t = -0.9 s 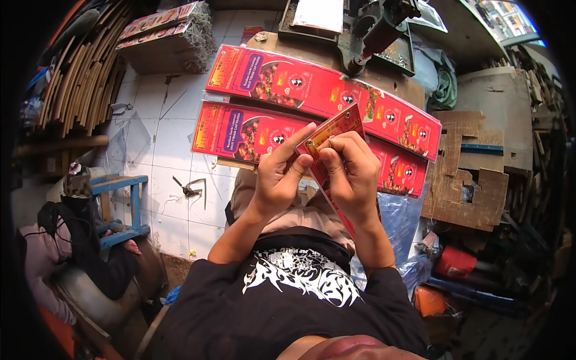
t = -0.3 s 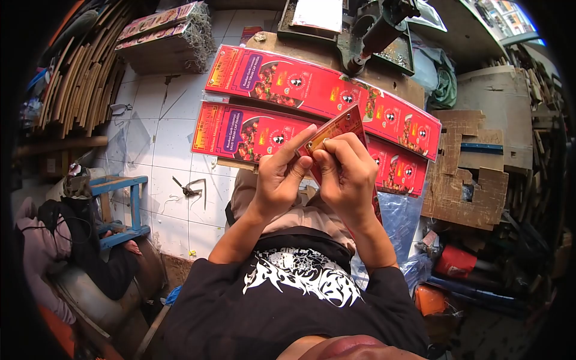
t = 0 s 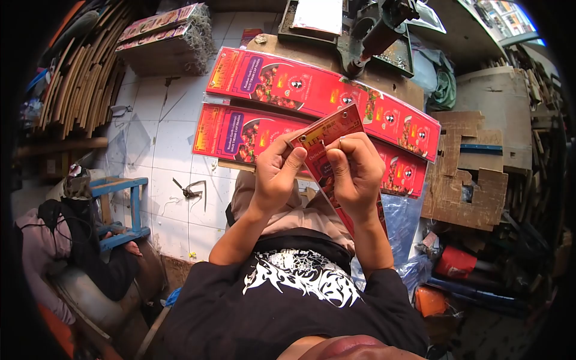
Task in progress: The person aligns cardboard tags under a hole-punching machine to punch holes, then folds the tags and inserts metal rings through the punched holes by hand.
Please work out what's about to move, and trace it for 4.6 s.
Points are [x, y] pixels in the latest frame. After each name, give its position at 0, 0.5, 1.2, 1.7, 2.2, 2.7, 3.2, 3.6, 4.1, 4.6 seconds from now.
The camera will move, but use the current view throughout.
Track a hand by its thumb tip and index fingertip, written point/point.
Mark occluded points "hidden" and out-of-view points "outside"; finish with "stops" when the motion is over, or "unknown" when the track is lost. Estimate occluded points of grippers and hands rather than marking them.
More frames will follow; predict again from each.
red printed cardboard tag: [329, 164] [332, 170] [324, 179] [320, 181] [321, 181] [320, 183] stops
left hand: [303, 147]/[305, 124] [290, 141]/[292, 126] [304, 159]/[311, 135] [302, 163]/[308, 138] [301, 160]/[306, 137] [302, 167]/[312, 134] [301, 173]/[310, 144] [299, 167]/[308, 137] [296, 165]/[306, 132] [299, 168]/[306, 137]
right hand: [329, 150]/[334, 150] [351, 146]/[350, 146] [336, 146]/[339, 144] [335, 146]/[340, 145] [330, 156]/[335, 148] [335, 152]/[339, 147] [333, 155]/[336, 153] [331, 155]/[334, 151] [331, 153]/[335, 146] [330, 156]/[335, 151]

